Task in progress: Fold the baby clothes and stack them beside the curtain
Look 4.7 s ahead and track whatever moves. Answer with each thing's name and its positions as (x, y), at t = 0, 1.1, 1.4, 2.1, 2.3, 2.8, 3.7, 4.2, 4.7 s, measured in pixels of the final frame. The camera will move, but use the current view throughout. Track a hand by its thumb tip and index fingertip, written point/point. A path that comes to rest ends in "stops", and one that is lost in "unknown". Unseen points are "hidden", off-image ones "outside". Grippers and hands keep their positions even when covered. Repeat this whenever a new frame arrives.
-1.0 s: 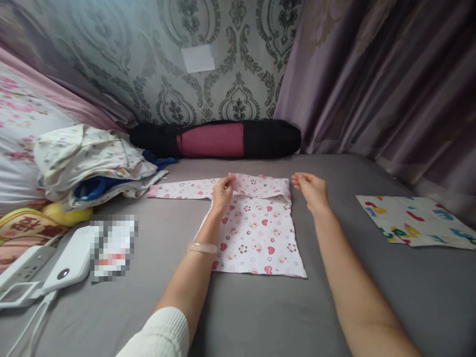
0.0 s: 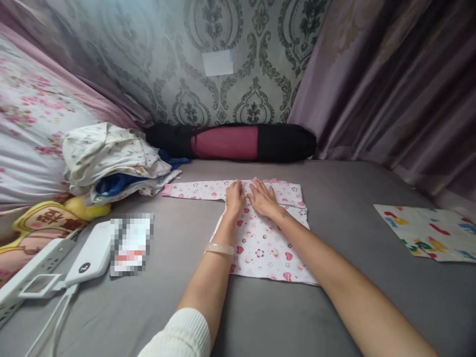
left hand: (239, 190)/(242, 183) (250, 195)/(249, 188) (250, 194)/(247, 187) (250, 195)/(244, 187) (250, 196)/(244, 187) (246, 197)/(245, 191) (222, 185)/(220, 184) unknown
right hand: (249, 194)/(250, 185) (279, 194)/(287, 187) (281, 192)/(289, 184) (283, 190)/(292, 183) (283, 191)/(292, 184) (270, 188)/(277, 180) (247, 191)/(250, 182) unknown

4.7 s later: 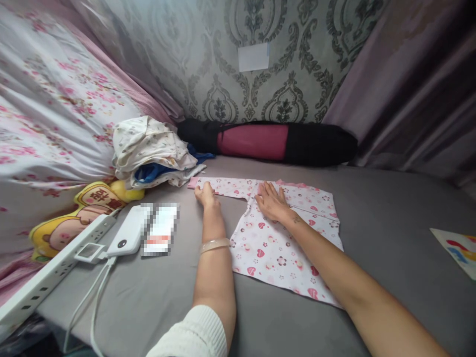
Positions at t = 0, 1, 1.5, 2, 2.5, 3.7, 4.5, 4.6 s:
right hand: (256, 196)/(261, 185) (252, 194)/(253, 187) (249, 189)/(250, 182) (272, 177)/(266, 174) (306, 192)/(298, 188) unknown

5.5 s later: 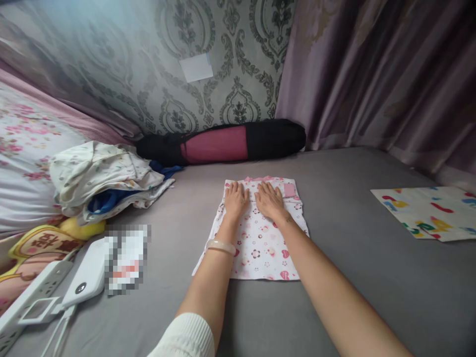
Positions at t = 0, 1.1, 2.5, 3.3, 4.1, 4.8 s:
left hand: (247, 191)/(244, 185) (242, 184)/(234, 179) (247, 187)/(238, 180) (256, 193)/(251, 181) (252, 190)/(245, 180) (244, 186)/(234, 182)
right hand: (256, 193)/(256, 185) (275, 187)/(282, 179) (273, 188)/(279, 176) (259, 191)/(259, 182) (261, 190)/(266, 176) (267, 186)/(279, 177)

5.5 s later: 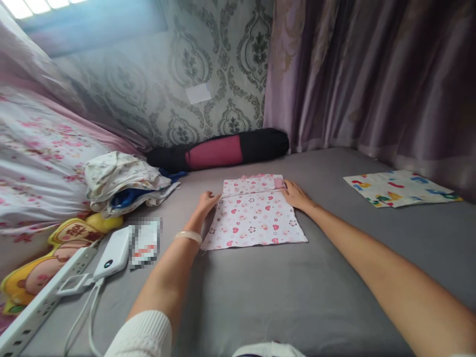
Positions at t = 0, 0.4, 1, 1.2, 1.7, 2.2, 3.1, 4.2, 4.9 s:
pink patterned baby shirt: (254, 210) (254, 210) (253, 209) (254, 208) (254, 210) (256, 208) (256, 196) stops
left hand: (220, 194)/(213, 193) (219, 224)/(212, 214) (217, 241)/(215, 224) (211, 233)/(215, 222) (207, 236)/(216, 232) (215, 224)/(213, 229) (220, 186)/(219, 188) (222, 186)/(220, 190) (248, 190)/(244, 184)
right hand: (282, 190)/(282, 185) (298, 217)/(287, 207) (297, 230)/(288, 230) (300, 223)/(289, 224) (309, 227)/(296, 227) (302, 216)/(295, 218) (283, 180)/(285, 181) (281, 180)/(284, 183) (251, 191)/(249, 184)

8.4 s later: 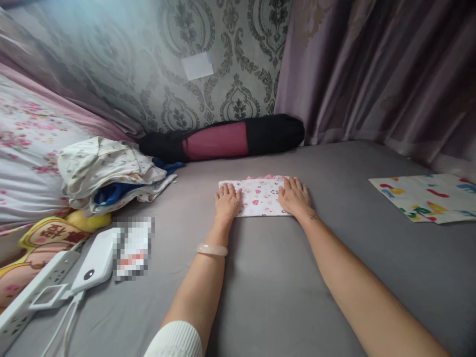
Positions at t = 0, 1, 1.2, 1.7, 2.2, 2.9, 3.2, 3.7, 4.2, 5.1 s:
left hand: (240, 191)/(232, 185) (222, 186)/(223, 182) (216, 184)/(221, 184) (213, 185)/(218, 184) (209, 186)/(214, 184) (203, 188)/(202, 188) stops

